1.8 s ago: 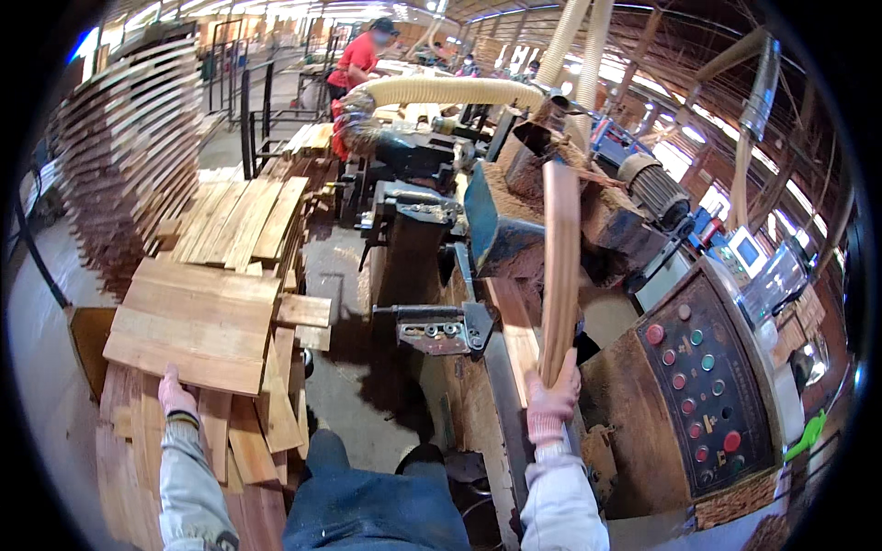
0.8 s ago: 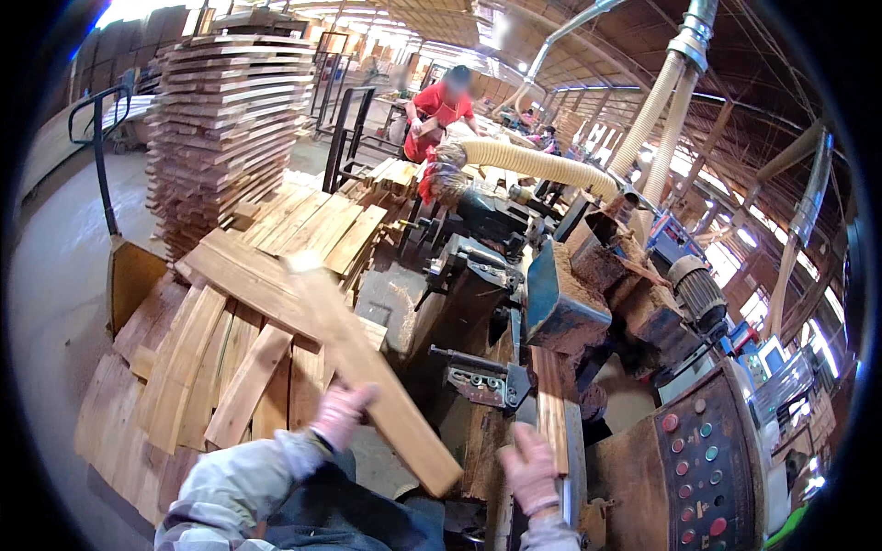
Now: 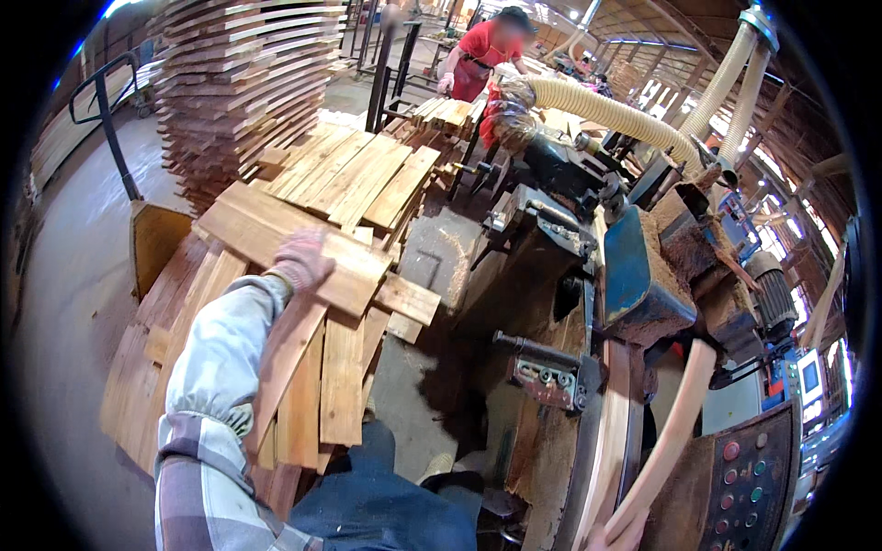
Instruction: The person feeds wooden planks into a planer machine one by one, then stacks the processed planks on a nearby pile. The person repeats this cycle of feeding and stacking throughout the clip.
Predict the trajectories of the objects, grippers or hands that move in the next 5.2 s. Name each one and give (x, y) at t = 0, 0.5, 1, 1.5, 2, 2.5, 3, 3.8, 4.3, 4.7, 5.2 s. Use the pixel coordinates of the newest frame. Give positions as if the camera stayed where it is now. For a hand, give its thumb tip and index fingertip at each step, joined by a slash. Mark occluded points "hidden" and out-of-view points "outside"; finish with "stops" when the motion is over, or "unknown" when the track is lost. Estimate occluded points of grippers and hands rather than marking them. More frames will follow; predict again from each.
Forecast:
curved wooden plank: (609, 438) (612, 380) hidden hidden hidden hidden hidden hidden hidden hidden hidden
curved wooden plank: (673, 438) (623, 448) (620, 422) (629, 405) hidden hidden hidden hidden hidden hidden hidden
curved wooden plank: (283, 262) (284, 281) (274, 293) (531, 393) (597, 495) (619, 399) (628, 361) hidden hidden hidden hidden
curved wooden plank: (303, 234) (295, 244) (279, 279) (541, 388) (644, 495) (661, 379) (604, 492) hidden hidden hidden hidden
curved wooden plank: (283, 365) (283, 365) (283, 365) (283, 365) (299, 330) (350, 309) (348, 325) (601, 475) (613, 440) (617, 409) hidden
curved wooden plank: (342, 372) (342, 372) (342, 372) (342, 372) (342, 372) (359, 318) (358, 334) (623, 459) (720, 404) (656, 380) (611, 426)
curved wooden plank: (214, 321) (214, 321) (214, 321) (214, 321) (214, 321) (214, 321) (214, 321) (214, 321) (216, 310) (212, 300) (203, 297)
curved wooden plank: hidden hidden hidden (187, 326) (187, 326) (187, 326) (187, 326) (187, 326) (187, 326) (198, 302) (201, 308)
left hand: (340, 267)/(327, 232) (319, 268)/(302, 237) (252, 325)/(258, 258) (554, 416)/(553, 396) (347, 357)/(325, 314) (363, 331)/(327, 292) (354, 326)/(332, 288) (599, 492)/(592, 420) (240, 337)/(202, 306) (213, 329)/(186, 306) (215, 328)/(205, 320)
right hand: (600, 527)/(643, 513) (568, 546)/(610, 524) (585, 502)/(602, 486) (498, 513)/(551, 466) outside (593, 476)/(638, 459) outside outside/(608, 536) (608, 516)/(650, 509) (590, 505)/(632, 483) (607, 497)/(638, 485)

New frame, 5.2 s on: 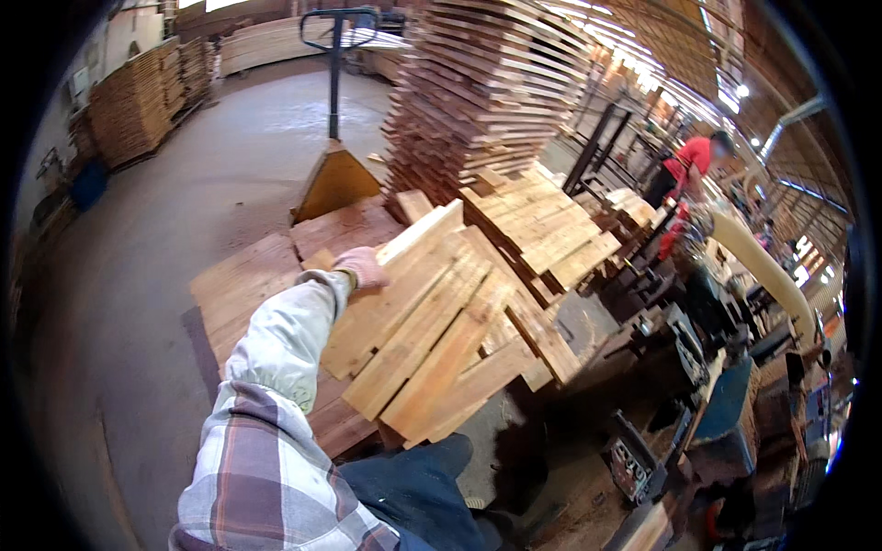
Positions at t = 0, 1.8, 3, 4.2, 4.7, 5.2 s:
curved wooden plank: (386, 255) (665, 492) hidden hidden hidden hidden
curved wooden plank: (390, 262) outside hidden hidden hidden hidden
curved wooden plank: (416, 331) (394, 295) outside (677, 493) hidden hidden
curved wooden plank: (451, 353) (414, 323) outside outside (654, 522) hidden
curved wooden plank: hidden (445, 357) (445, 357) (377, 327) (497, 374) outside
curved wooden plank: hidden hidden (377, 326) (381, 344) (516, 400) outside
left hand: (385, 284)/(377, 273) (394, 274)/(390, 265) outside (351, 343)/(390, 301) (487, 406)/(510, 353) (606, 550)/(633, 499)

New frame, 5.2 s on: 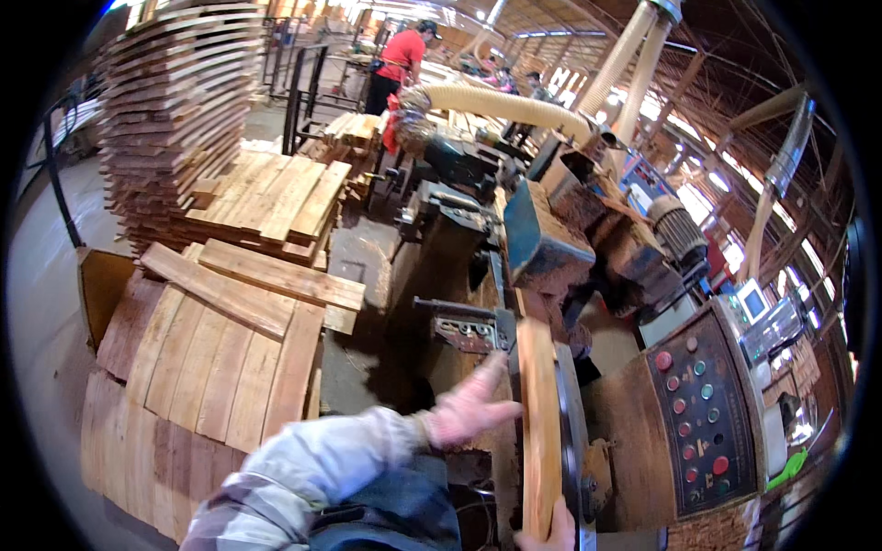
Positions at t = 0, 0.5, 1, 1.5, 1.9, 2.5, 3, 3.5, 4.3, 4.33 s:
curved wooden plank: (533, 427) (548, 390) hidden hidden hidden hidden hidden hidden hidden hidden
curved wooden plank: (544, 427) (631, 365) (552, 369) (548, 363) (532, 336) hidden hidden hidden hidden hidden
curved wooden plank: (215, 291) (227, 290) (227, 291) (289, 279) (320, 283) (545, 457) (549, 368) (543, 331) hidden hidden
curved wooden plank: (283, 274) (283, 274) (283, 274) (303, 276) (324, 268) (562, 454) (593, 317) (545, 448) (547, 353) (547, 353)
curved wooden plank: (292, 372) (292, 372) (292, 372) (292, 372) (292, 372) (292, 372) (313, 334) (282, 329) (436, 370) (447, 369)
curved wooden plank: (256, 386) (256, 386) (256, 386) (256, 386) (256, 386) (256, 386) (256, 386) (285, 330) (457, 367) (468, 366)
left hand: (517, 408)/(500, 354) (225, 316)/(231, 293) (236, 298)/(239, 291) (309, 306)/(319, 264) (357, 271)/(353, 248) (422, 378)/(399, 330) (308, 365)/(301, 337) (288, 362)/(266, 319) (452, 363)/(443, 342) (469, 372)/(460, 350)
right hand: (520, 534)/(558, 500) (571, 465)/(606, 448) (550, 499)/(575, 473) (559, 470)/(567, 450) (458, 390)/(477, 347) outside/(573, 544) (560, 406)/(597, 382) (537, 542)/(556, 521) (464, 451)/(492, 402) (469, 462)/(502, 413)

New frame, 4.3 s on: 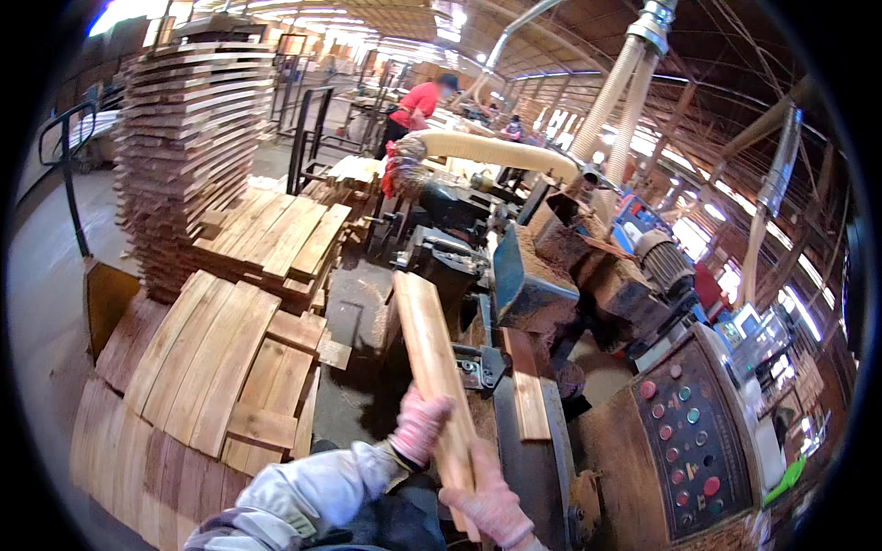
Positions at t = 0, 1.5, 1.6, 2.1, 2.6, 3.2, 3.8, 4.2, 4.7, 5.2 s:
curved wooden plank: (427, 399) (525, 341) (525, 341) hidden hidden hidden hidden hidden hidden hidden
curved wooden plank: (441, 393) (535, 461) (537, 427) (526, 387) hidden hidden hidden hidden hidden hidden
curved wooden plank: (233, 372) (211, 341) (226, 340) (404, 372) (520, 477) (494, 364) hidden hidden hidden hidden
curved wooden plank: (207, 361) (200, 340) (221, 340) (423, 377) (558, 489) (559, 347) (527, 422) (524, 389) hidden hidden
curved wooden plank: (182, 351) (182, 351) (182, 351) (182, 351) (193, 337) (198, 341) (224, 367) (309, 387) (530, 504) (530, 395)
curved wooden plank: (161, 340) (161, 340) (161, 340) (161, 340) (171, 329) (181, 322) (215, 369) (308, 389) (543, 501) (593, 340)
left hand: (449, 403)/(442, 384) (213, 375)/(197, 335) (219, 367)/(208, 349) (427, 396)/(425, 380) (221, 332)/(208, 325) (182, 354)/(163, 336) (228, 382)/(211, 359) (336, 402)/(328, 386) (501, 492)/(484, 453) (316, 493)/(304, 474)
right hand: (449, 489)/(483, 443) (522, 549)/(536, 533) (524, 507)/(538, 489) (439, 472)/(476, 432) outside (544, 439)/(569, 418) (537, 505)/(550, 484) (486, 429)/(492, 401) outside (546, 424)/(582, 406)

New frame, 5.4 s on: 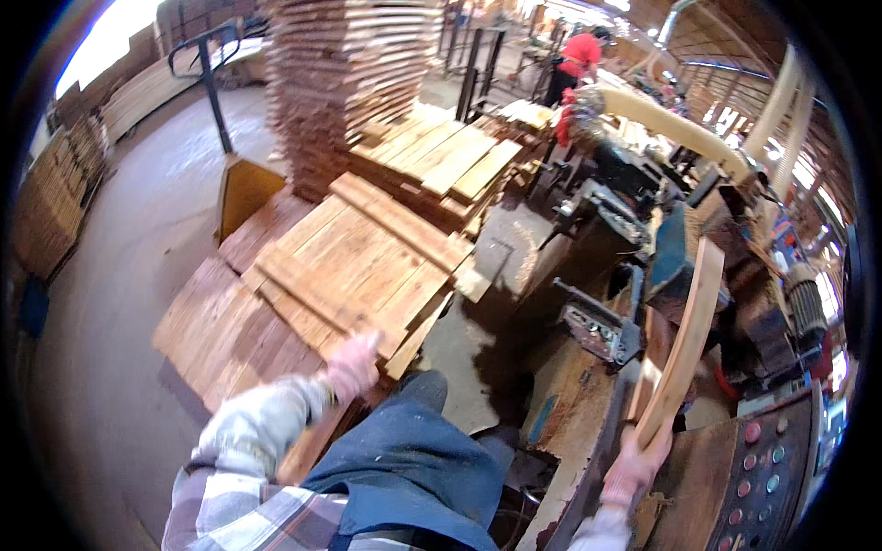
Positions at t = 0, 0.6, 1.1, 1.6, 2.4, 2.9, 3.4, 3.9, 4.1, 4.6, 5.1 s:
curved wooden plank: (688, 342) (641, 410) (655, 346) hidden hidden hidden hidden hidden hidden hidden hidden
curved wooden plank: (324, 299) (380, 237) (432, 257) (604, 374) (641, 362) (641, 305) hidden hidden hidden hidden hidden
curved wooden plank: (397, 220) (401, 213) (446, 235) (630, 383) (687, 322) (633, 464) hidden hidden hidden hidden hidden
left hand: (363, 358)/(372, 333) (372, 257)/(392, 236) (420, 274)/(439, 237) (617, 346)/(623, 333) (411, 392)/(413, 373) (452, 346)/(458, 335) (420, 297)/(418, 289) (296, 197)/(295, 203) (295, 160)/(296, 170) (294, 194)/(289, 200) (270, 123)/(269, 114)
right hand: (631, 432)/(666, 416) (587, 506)/(615, 487) (567, 380)/(588, 355) (527, 520)/(601, 493) (621, 413)/(668, 402) outside/(567, 547) (628, 391)/(640, 380) (539, 190)/(529, 195) (498, 155)/(487, 167) (444, 92)/(436, 107) (421, 62)/(419, 64)

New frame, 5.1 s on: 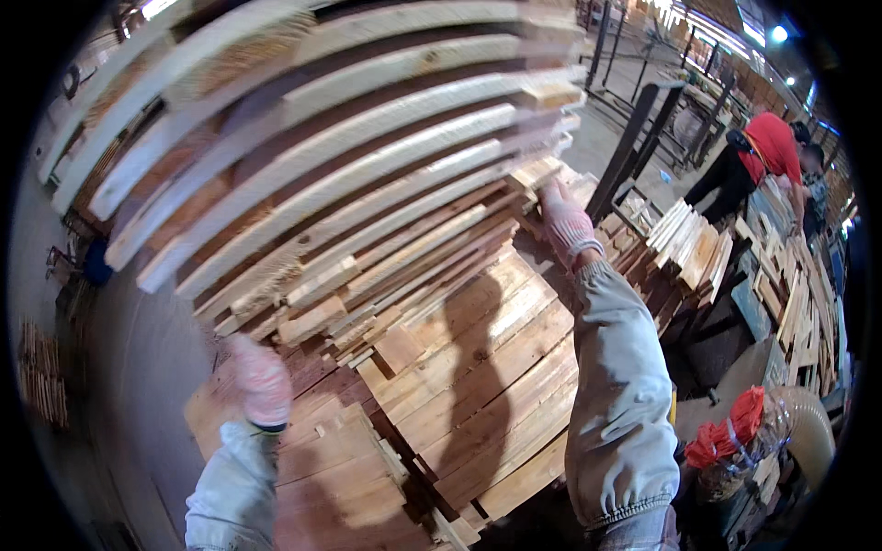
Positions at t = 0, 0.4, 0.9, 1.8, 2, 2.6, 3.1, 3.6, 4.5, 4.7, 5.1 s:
stack of curved wooden planks: (345, 158) (337, 164) (318, 186) (311, 186) (278, 183) (333, 160) (338, 213) (341, 241) (333, 501) (333, 516) (337, 537)
left hand: (231, 347)/(222, 342) (291, 355)/(279, 334) (310, 316)/(338, 293) (229, 363)/(240, 353) (205, 293)/(230, 286) (227, 306)/(231, 288) (280, 379)/(278, 360) (239, 360)/(252, 348) (239, 543)/(243, 535) outside/(246, 544) outside/(254, 546)
right hand: (543, 190)/(540, 187) (548, 184)/(547, 192) (539, 188)/(542, 188) (534, 281)/(506, 288) (538, 231)/(496, 249) (503, 248)/(473, 257) (559, 244)/(548, 240) (559, 350)/(555, 327) outside outside outside

